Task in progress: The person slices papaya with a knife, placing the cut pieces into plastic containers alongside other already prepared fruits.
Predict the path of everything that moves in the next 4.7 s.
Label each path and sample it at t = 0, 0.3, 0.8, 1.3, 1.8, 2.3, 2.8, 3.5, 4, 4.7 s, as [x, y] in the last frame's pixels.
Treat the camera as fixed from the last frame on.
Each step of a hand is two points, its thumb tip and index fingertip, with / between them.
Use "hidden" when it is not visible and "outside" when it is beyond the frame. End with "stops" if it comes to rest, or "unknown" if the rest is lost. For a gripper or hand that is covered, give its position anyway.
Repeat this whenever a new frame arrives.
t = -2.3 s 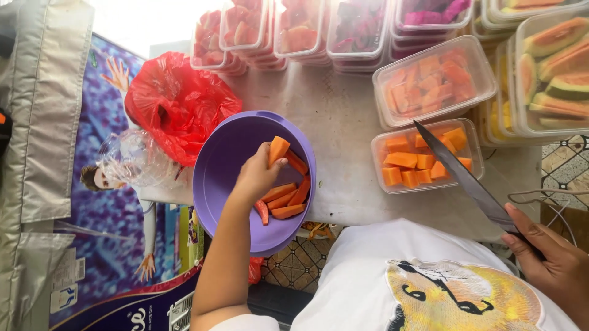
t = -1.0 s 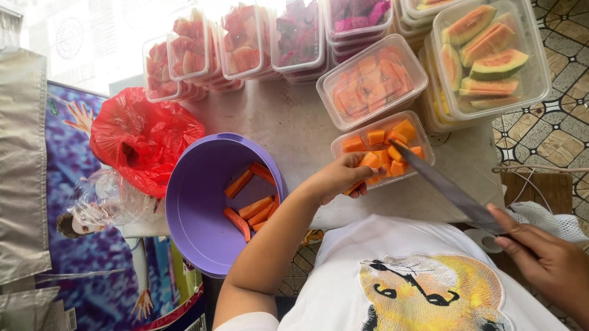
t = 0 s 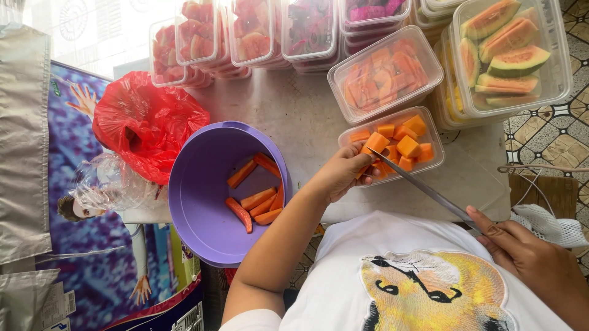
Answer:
kitchen knife with black handle: [440, 200] [443, 207] [441, 199] [439, 198] [445, 204] [469, 188] [483, 183] [376, 211] [367, 199] [366, 198]
short peeled papaya slice: [370, 151] [376, 157] [338, 149] [347, 143] [374, 143] [375, 139] [372, 139] [311, 158] [355, 144] hidden
left hand: [374, 155]/[382, 147] [379, 159]/[385, 159] [344, 153]/[346, 136] [366, 145]/[356, 139] [379, 152]/[361, 142] [350, 148]/[362, 149] [366, 144]/[361, 145] [322, 158]/[321, 150] [357, 151]/[346, 132] [353, 145]/[337, 134]
right hand: [483, 246]/[470, 212] [476, 251]/[461, 212] [478, 242]/[467, 203] [476, 239]/[461, 204] [500, 249]/[482, 212] [522, 240]/[514, 204] [527, 239]/[524, 201] [415, 226]/[395, 211] [366, 209]/[375, 199] [434, 194]/[465, 153]

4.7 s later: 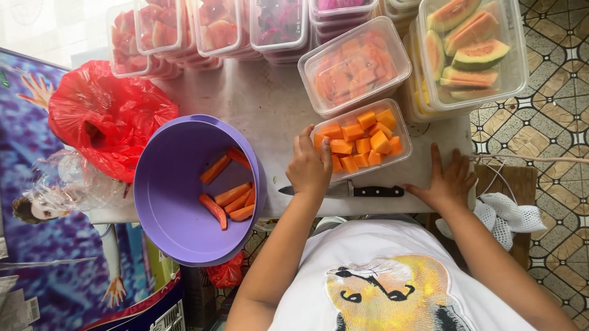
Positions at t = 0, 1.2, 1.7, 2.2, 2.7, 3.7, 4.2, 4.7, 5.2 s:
clear plastic lid: hidden [462, 161] [408, 150] [356, 146] [363, 140] [372, 140] [368, 143] stops
left hand: [327, 140]/[310, 128] [366, 140]/[374, 143] [347, 138]/[367, 137] [316, 151]/[309, 146] [313, 140]/[309, 134] [353, 186]/[323, 119] [354, 181]/[327, 119] [355, 185]/[327, 121] [361, 178]/[332, 120]
right hand: [408, 187]/[437, 146] [486, 181]/[489, 171] [435, 175]/[432, 170] [351, 133]/[332, 124] [349, 164]/[340, 132] [355, 167]/[342, 132] [353, 167]/[342, 133] [356, 161]/[358, 118] [356, 161]/[353, 119]

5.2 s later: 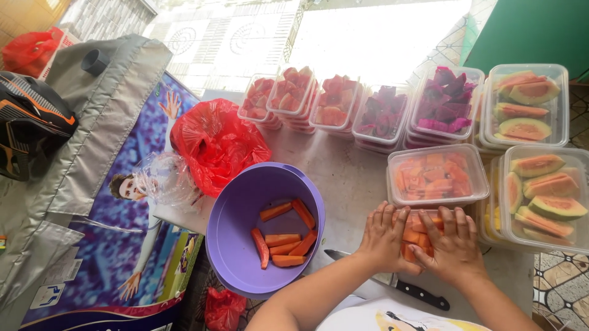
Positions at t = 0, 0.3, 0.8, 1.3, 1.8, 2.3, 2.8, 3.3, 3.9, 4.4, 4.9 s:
kitchen knife with black handle: [387, 279] [387, 279] [387, 279] [387, 279] [387, 279] [387, 279] [416, 324] [403, 328] [394, 323] [393, 299] [394, 263]
light orange papaya slice: [283, 239] [283, 239] [283, 239] [283, 239] [283, 239] [283, 239] [282, 218] [261, 226] [255, 230] [263, 230] [251, 238]
left hand: [419, 268]/[405, 207] [419, 271]/[404, 209] [420, 273]/[401, 210] [414, 269]/[394, 217] [283, 241]/[277, 226] [284, 235]/[285, 226] [282, 220]/[286, 208] [276, 227]/[271, 225] [265, 235]/[266, 225] [276, 223]/[273, 219] [246, 222]/[266, 210]
right hand: [413, 251]/[422, 214] [415, 250]/[427, 214] [421, 241]/[446, 209] [424, 243]/[433, 223] [396, 293]/[383, 274] [404, 291]/[398, 280] outside outside outside outside/[401, 325] [403, 296]/[402, 277]

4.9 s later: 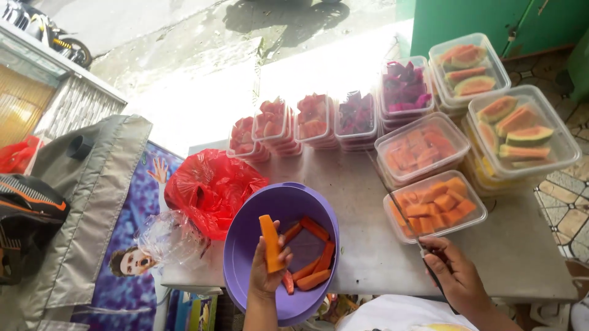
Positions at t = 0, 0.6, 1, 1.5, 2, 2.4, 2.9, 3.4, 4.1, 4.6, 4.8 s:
kitchen knife with black handle: [410, 228] [455, 199] [469, 195] [478, 189] [475, 189] [469, 192] [480, 186] [469, 193] [479, 197] [484, 196] [495, 192]
light orange papaya slice: [271, 244] [266, 252] [325, 183] [410, 136] [415, 142] [417, 148] [418, 145] [413, 149] [408, 152] [409, 142] [393, 149]
left hand: [261, 238]/[276, 223] [271, 240]/[268, 242] [314, 180]/[328, 171] [415, 138]/[419, 129] [421, 145]/[426, 139] [425, 146]/[424, 148] [415, 145]/[417, 143] [411, 147]/[418, 147] [412, 151]/[416, 147] [417, 139]/[401, 125] [381, 133]/[367, 125]
right hand: [431, 258]/[423, 242] [470, 219]/[458, 195] [496, 227]/[483, 194] [516, 222]/[499, 188] [514, 223]/[496, 189] [505, 223]/[487, 190] [515, 217]/[498, 183] [507, 222]/[487, 189] [511, 219]/[489, 187] [528, 228]/[496, 193] [537, 229]/[507, 191]

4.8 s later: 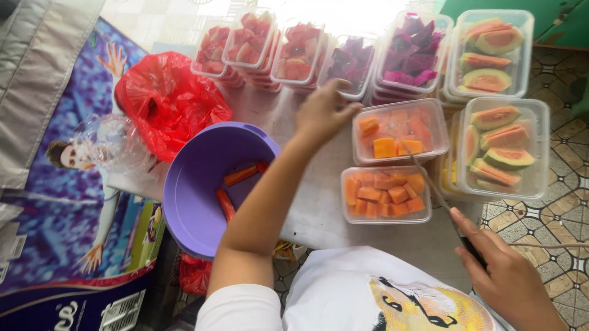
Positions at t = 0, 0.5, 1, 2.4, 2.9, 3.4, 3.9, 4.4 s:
kitchen knife with black handle: [444, 204] [390, 213] [378, 218] [386, 213] [422, 217] [427, 207] [428, 201] [428, 197]
red-orange papaya slice: hidden [270, 206] [274, 198] [254, 168] [329, 158] [373, 143] [376, 136] [373, 129]
left hand: [357, 107]/[347, 91] [250, 196]/[243, 184] [276, 207]/[270, 196] [245, 149]/[270, 149] [327, 138]/[343, 139] [384, 149]/[376, 150] [389, 143]/[381, 147] [384, 139]/[391, 133]
right hand: [460, 253]/[454, 210] [407, 249]/[398, 213] [395, 252]/[386, 217] [402, 256]/[397, 218] [427, 260]/[434, 224] [440, 254]/[444, 219] [442, 246]/[441, 210] [439, 240]/[443, 203]

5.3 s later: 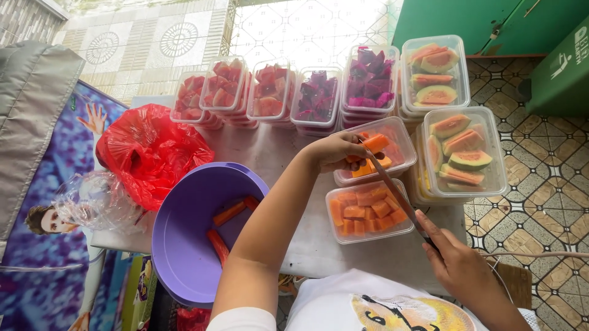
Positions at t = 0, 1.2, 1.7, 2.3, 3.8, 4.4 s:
kitchen knife with black handle: [409, 210] [387, 204] [350, 232] [339, 247] hidden [408, 195]
thin orange papaya slice: [247, 244] [247, 244] [247, 244] [242, 235] hidden [241, 206]
left hand: [369, 155]/[376, 152] [236, 242]/[232, 227] [250, 257]/[247, 233] [245, 240]/[254, 224] unknown
right hand: [426, 249]/[420, 213] [403, 245]/[402, 204] [367, 272]/[362, 233] [349, 288]/[349, 248] [378, 292]/[387, 237] [425, 236]/[422, 198]

